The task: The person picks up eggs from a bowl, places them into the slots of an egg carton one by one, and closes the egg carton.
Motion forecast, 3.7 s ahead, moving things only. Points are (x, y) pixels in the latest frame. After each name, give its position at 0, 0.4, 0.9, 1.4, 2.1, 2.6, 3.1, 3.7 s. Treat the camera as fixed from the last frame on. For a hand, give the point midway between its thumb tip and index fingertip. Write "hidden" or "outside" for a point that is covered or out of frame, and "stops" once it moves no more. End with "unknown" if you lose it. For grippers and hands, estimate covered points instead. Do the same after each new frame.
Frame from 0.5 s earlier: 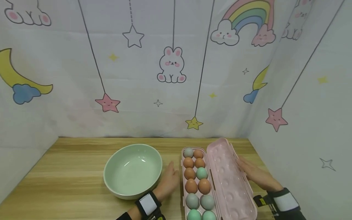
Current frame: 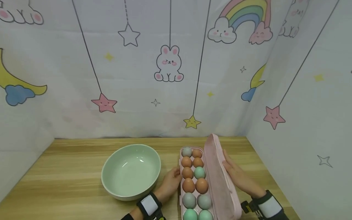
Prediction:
pink plastic egg carton: (209, 182) (201, 182) (198, 182) stops
left hand: (180, 169) (179, 168) (181, 167) (176, 169) (180, 165) (182, 164) (183, 162) (183, 168)
right hand: (219, 153) (201, 156) (188, 165) (185, 173) (191, 170) stops

